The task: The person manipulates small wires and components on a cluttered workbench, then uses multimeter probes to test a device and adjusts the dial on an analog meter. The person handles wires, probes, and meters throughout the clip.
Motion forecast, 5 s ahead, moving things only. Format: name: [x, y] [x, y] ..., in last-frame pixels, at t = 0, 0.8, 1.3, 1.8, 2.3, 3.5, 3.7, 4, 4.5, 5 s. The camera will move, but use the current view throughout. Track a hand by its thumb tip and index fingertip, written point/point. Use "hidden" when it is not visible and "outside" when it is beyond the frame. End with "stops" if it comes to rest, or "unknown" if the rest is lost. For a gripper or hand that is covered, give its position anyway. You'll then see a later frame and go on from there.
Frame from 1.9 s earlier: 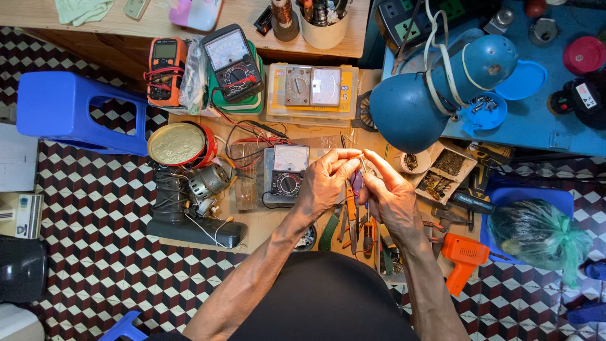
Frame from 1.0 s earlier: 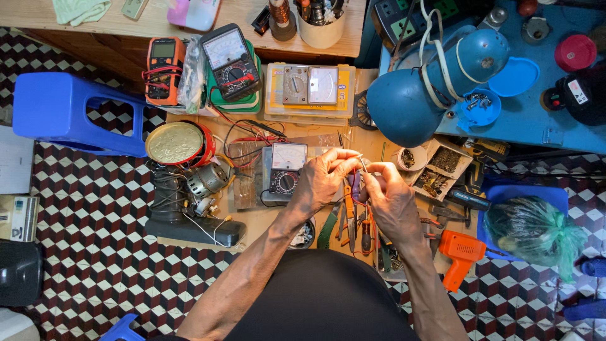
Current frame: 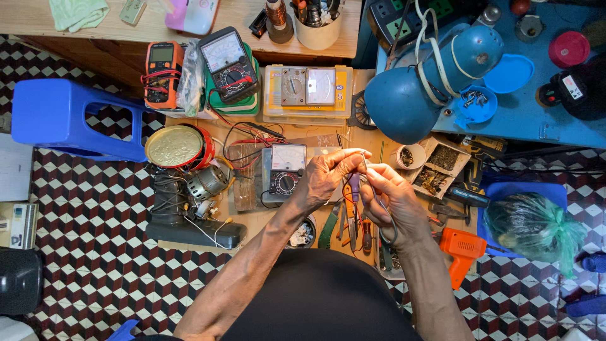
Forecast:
right hand: [374, 170]/[363, 170] [372, 171]/[364, 174] [368, 174]/[362, 175] [366, 179]/[368, 176] [365, 175]/[362, 175] [367, 171]/[367, 158] stops

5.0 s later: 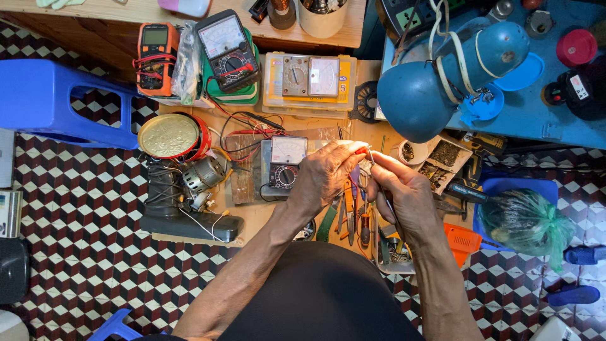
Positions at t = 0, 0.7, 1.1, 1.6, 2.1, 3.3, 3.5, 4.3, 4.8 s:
left hand: [358, 161]/[360, 147] [356, 168]/[362, 148] [360, 166]/[366, 152] [355, 172]/[361, 153] [362, 164]/[365, 154] [360, 156]/[360, 146] [360, 154]/[362, 145] [356, 148]/[360, 152] [360, 148]/[362, 152]

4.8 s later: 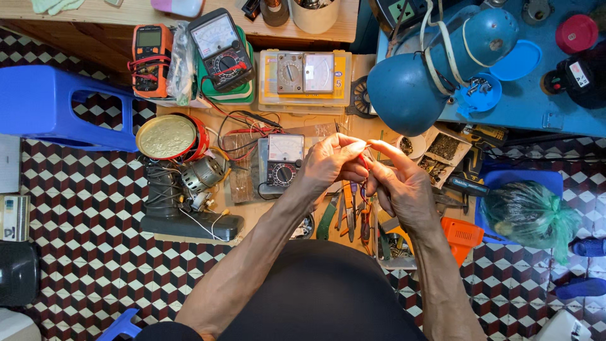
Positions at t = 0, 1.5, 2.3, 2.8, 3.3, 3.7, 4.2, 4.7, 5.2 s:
red test lead with probe: [365, 156] [367, 154] [368, 155] [369, 156] [359, 159] [353, 159] [353, 159] [353, 160] [359, 160]
left hand: [356, 144]/[359, 147] [361, 161]/[363, 143] [367, 156]/[368, 149] [363, 157]/[364, 141] [355, 150]/[361, 151] [356, 147]/[367, 157] [359, 149]/[364, 154] [358, 150]/[358, 160] [356, 154]/[362, 160]
right hand: [376, 163]/[371, 142] [377, 163]/[375, 144] [376, 165]/[378, 145] [377, 159]/[379, 140] [379, 160]/[373, 139] [378, 163]/[372, 140] [377, 164]/[369, 151] [378, 165]/[368, 155] [372, 174]/[366, 158]

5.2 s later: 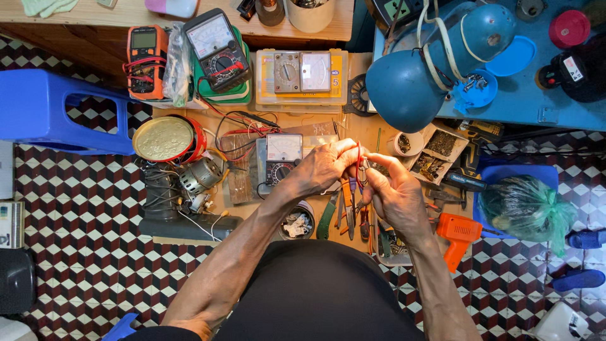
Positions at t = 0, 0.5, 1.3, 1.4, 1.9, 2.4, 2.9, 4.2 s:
small black analog multimeter: [283, 159] [283, 159] [283, 159] [283, 159] [283, 159] [283, 159] [296, 162] [303, 165]
red test lead with probe: [358, 158] [354, 159] [319, 203] [313, 206] [309, 201] [324, 191] [322, 186] [343, 188]
left hand: [354, 152]/[361, 158] [354, 152]/[361, 165] [315, 207]/[317, 197] [312, 214]/[313, 205] [306, 207]/[308, 200] [297, 183]/[297, 165] [297, 168]/[289, 165] [302, 173]/[294, 172]
right hand: [372, 172]/[364, 157] [371, 170]/[364, 157] [334, 209]/[335, 196] [315, 211]/[316, 199] [315, 204]/[314, 197] [322, 190]/[324, 185] [318, 188]/[323, 185] [344, 190]/[349, 187]

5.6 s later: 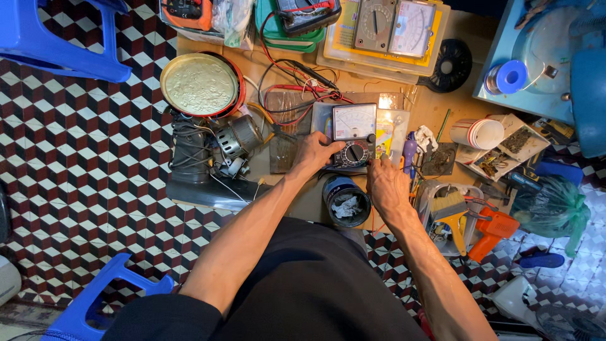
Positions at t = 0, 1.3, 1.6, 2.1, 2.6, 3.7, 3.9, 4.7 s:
small black analog multimeter: [353, 135] [354, 138] [354, 138] [353, 135] [351, 136] [369, 128] [370, 127] [355, 125]
red test lead with probe: [373, 164] [369, 168] [366, 170] [365, 164] [355, 159] [367, 144] [365, 142] [357, 151]
left hand: [344, 145]/[330, 147] [344, 151]/[328, 150] [342, 150]/[327, 150] [344, 144]/[328, 144] [339, 136]/[323, 136] [330, 125]/[319, 97] [319, 118]/[321, 97] [360, 165]/[344, 171]
right hand: [375, 169]/[377, 166] [371, 175]/[374, 171] [368, 166]/[369, 179] [366, 158]/[361, 173] [359, 151]/[352, 164] [372, 137]/[371, 142] [372, 135]/[369, 140] [362, 176]/[355, 167]

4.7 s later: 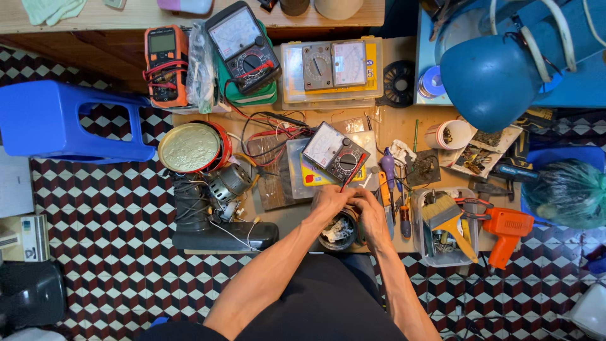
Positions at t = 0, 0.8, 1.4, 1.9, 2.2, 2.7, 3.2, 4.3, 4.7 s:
red test lead with probe: [350, 177] [318, 181] [542, 189] [405, 175] [359, 185] [369, 179] [366, 188] [361, 195] [374, 205]
black test lead with probe: [343, 190] [321, 190] [499, 188] [355, 169] [332, 158] [308, 160] [327, 183] [336, 189] [352, 197]
left hand: [356, 189]/[344, 199] [316, 164]/[319, 167] [309, 163]/[315, 168] [345, 180]/[351, 182] [356, 172]/[364, 164] [318, 171]/[314, 148] [331, 186]/[338, 181] [337, 195]/[339, 186] [327, 170]/[322, 162]
right hand: [360, 200]/[352, 193] [323, 194]/[311, 200] [522, 173]/[508, 160] [393, 189]/[377, 200] [352, 200]/[352, 222] [372, 188]/[362, 175] [365, 175]/[351, 167] [356, 182]/[344, 173] [370, 193]/[358, 184]

